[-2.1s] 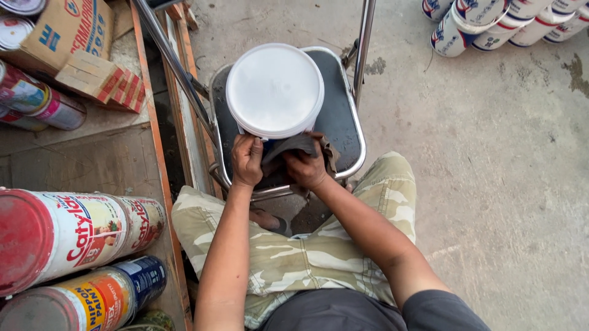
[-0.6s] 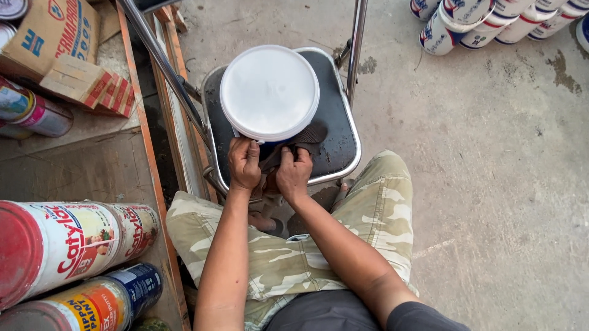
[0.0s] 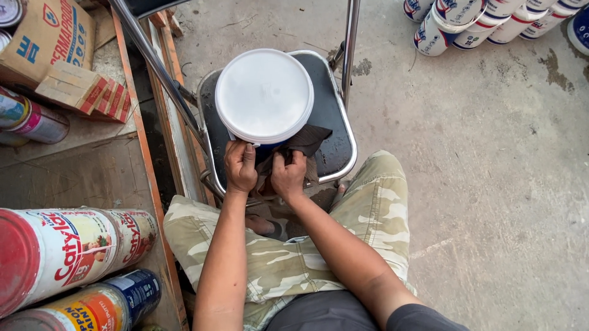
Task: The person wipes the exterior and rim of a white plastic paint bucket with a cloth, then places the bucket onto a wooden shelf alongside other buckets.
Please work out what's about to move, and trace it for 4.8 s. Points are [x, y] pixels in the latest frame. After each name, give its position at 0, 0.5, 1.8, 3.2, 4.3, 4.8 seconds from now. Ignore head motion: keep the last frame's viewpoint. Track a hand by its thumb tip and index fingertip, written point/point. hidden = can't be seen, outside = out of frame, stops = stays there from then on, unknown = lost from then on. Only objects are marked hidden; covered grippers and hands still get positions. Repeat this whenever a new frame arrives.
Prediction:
white and blue plastic paint bucket: [264, 98] [264, 97] [267, 101] [263, 105] [272, 88] [271, 88]
dark brown cloth: [299, 147] [300, 144] [304, 150] [304, 158] [295, 156] [310, 146]
left hand: [248, 144]/[254, 156] [247, 144]/[253, 156] [284, 148]/[274, 163] [267, 144]/[240, 140] [268, 135]/[247, 137] [303, 124]/[285, 139]
right hand: [279, 152]/[287, 147] [279, 155]/[291, 137] [280, 158]/[281, 155] [277, 163]/[271, 165] [265, 162]/[259, 150] [310, 130]/[315, 121]

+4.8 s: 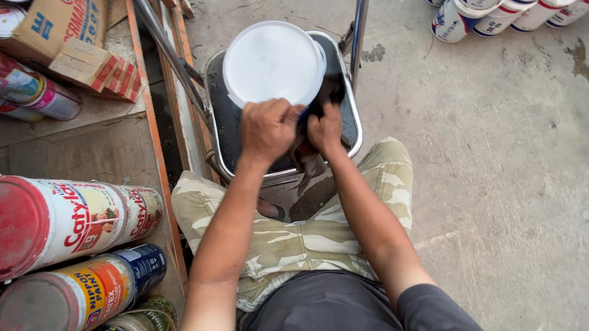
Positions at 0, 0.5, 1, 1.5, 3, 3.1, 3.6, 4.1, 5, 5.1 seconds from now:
white and blue plastic paint bucket: [273, 70] [277, 73] [275, 75] [265, 73] [271, 65] [270, 64] [268, 89] [271, 88] [274, 61] [277, 65]
dark brown cloth: [315, 133] [299, 140] [334, 66] outside [326, 64] [323, 59] [292, 5] [291, 9] [294, 121] [298, 130]
left hand: [304, 107]/[286, 122] [279, 109]/[269, 121] [257, 52]/[259, 72] [228, 61]/[235, 50] [250, 70]/[249, 82] [246, 70]/[247, 84] [224, 71]/[237, 79] [220, 85]/[233, 96] [226, 39]/[233, 42] [231, 36]/[240, 49]
right hand: [315, 118]/[321, 109] [284, 140]/[280, 140] [325, 55]/[322, 53] [302, 16]/[316, 13] [338, 29]/[340, 32] [333, 26]/[334, 31] [231, 66]/[227, 66] [242, 39]/[243, 43] [292, 121]/[308, 103] [278, 132]/[281, 127]

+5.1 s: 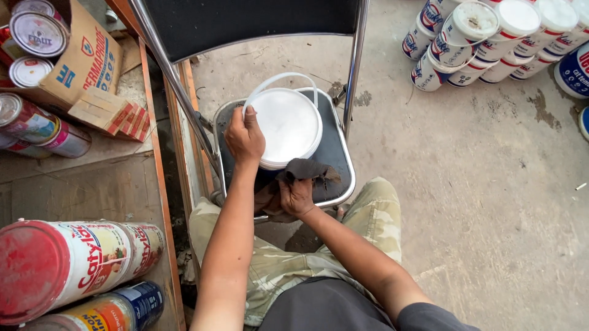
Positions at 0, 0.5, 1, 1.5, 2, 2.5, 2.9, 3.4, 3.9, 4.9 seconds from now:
dark brown cloth: [299, 178] [290, 183] [310, 137] [258, 164] [328, 138] [313, 142] [306, 146] [302, 147] [277, 161] [289, 193]
left hand: [248, 107]/[253, 114] [244, 114]/[248, 121] [241, 115]/[244, 121] [232, 115]/[241, 131] [234, 116]/[244, 128] [235, 118]/[246, 130] [233, 120]/[243, 131] [241, 120]/[247, 129] [235, 120]/[247, 129] [243, 122]/[248, 128]
right hand: [282, 180]/[284, 175] [293, 174]/[297, 167] [312, 132]/[312, 131] [253, 174]/[257, 155] [318, 155]/[316, 145] [313, 163]/[306, 157] [309, 165]/[303, 163] [301, 167]/[296, 165] [279, 172]/[273, 171] [307, 163]/[309, 152]

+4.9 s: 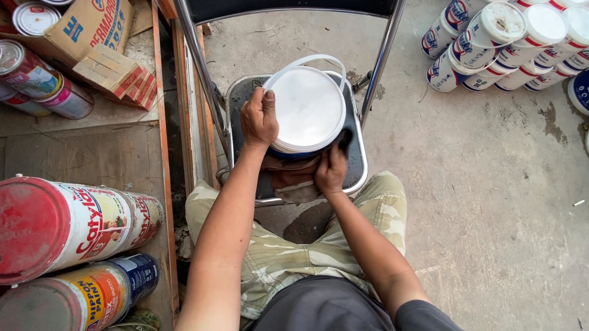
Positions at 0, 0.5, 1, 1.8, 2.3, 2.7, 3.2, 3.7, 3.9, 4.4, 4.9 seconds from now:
white and blue plastic paint bucket: [302, 111] [304, 108] [301, 108] [298, 111] [300, 110] [305, 114] [303, 117] [301, 115] [307, 116] [311, 119] [314, 118]
dark brown cloth: [304, 175] [320, 162] [292, 176] [281, 181] [297, 180] [294, 181] [312, 177] [319, 171] [339, 161] [321, 167] [312, 159]
left hand: [268, 93]/[271, 100] [267, 93]/[271, 100] [270, 93]/[270, 96] [271, 94]/[267, 101] [271, 96]/[268, 102] [276, 105]/[279, 121] [267, 94]/[258, 96] [266, 106]/[260, 112] [277, 124]/[269, 133] [287, 106]/[271, 120] [300, 99]/[282, 113]
right hand: [325, 145]/[330, 133] [341, 141]/[346, 127] [301, 165]/[306, 154] [276, 168]/[276, 168] [328, 149]/[327, 150] [314, 162]/[332, 141] [313, 167]/[341, 151] [328, 162]/[353, 127] [336, 129]/[351, 94] [326, 162]/[350, 136] [292, 178]/[328, 152]

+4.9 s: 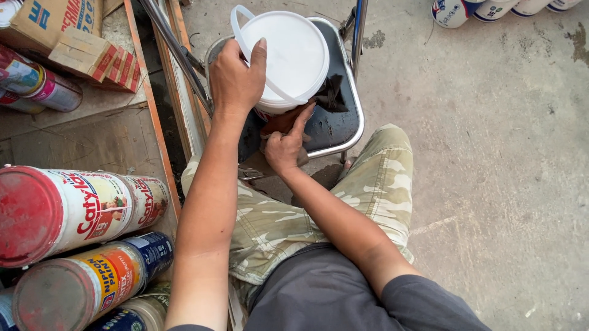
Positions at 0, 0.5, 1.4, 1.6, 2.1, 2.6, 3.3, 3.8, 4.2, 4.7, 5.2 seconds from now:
white and blue plastic paint bucket: [283, 63] [281, 63] [286, 42] [284, 38] [281, 44] [281, 52] [280, 50] [281, 57] stops
dark brown cloth: [296, 115] [295, 130] [311, 108] [322, 108] [316, 110] [294, 123] [303, 119] [302, 126] [313, 121] [324, 117] [324, 118]
left hand: [262, 41]/[248, 62] [285, 112]/[256, 86] [310, 91]/[289, 99] [305, 87]/[290, 85] [280, 86]/[272, 87] [279, 92]/[273, 95] [278, 88]/[275, 91] [276, 91]/[274, 91] [277, 91]/[273, 92] [265, 79]/[250, 76] outside
right hand: [278, 138]/[312, 105] [302, 126]/[329, 92] [313, 108]/[332, 67] [285, 128]/[310, 91] [286, 130]/[304, 96] [280, 140]/[273, 113] [307, 117]/[304, 115] [309, 125]/[293, 122] [325, 119]/[306, 116] [325, 94]/[328, 67] [324, 96]/[334, 78]

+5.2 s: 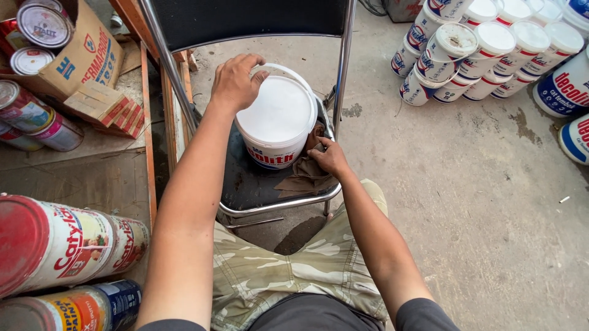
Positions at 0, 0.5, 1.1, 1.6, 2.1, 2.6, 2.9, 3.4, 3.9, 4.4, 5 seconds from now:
white and blue plastic paint bucket: [276, 118] [271, 114] [267, 117] [267, 116] [267, 116] [266, 117] [268, 116] [267, 115] [252, 91] outside outside
left hand: [266, 71]/[263, 64] [254, 68]/[246, 85] [242, 86]/[231, 101] [253, 85]/[232, 98] [230, 70]/[232, 95] [231, 78]/[238, 98] [238, 82]/[234, 101] [239, 76]/[235, 96] [214, 56]/[213, 84] outside outside
right hand: [308, 151]/[317, 137] [308, 91]/[305, 93] [300, 79]/[298, 81] [304, 77]/[301, 79] [290, 82]/[301, 92] [295, 77]/[303, 91] [290, 78]/[297, 91] [296, 76]/[300, 94] [269, 43]/[284, 65] outside outside

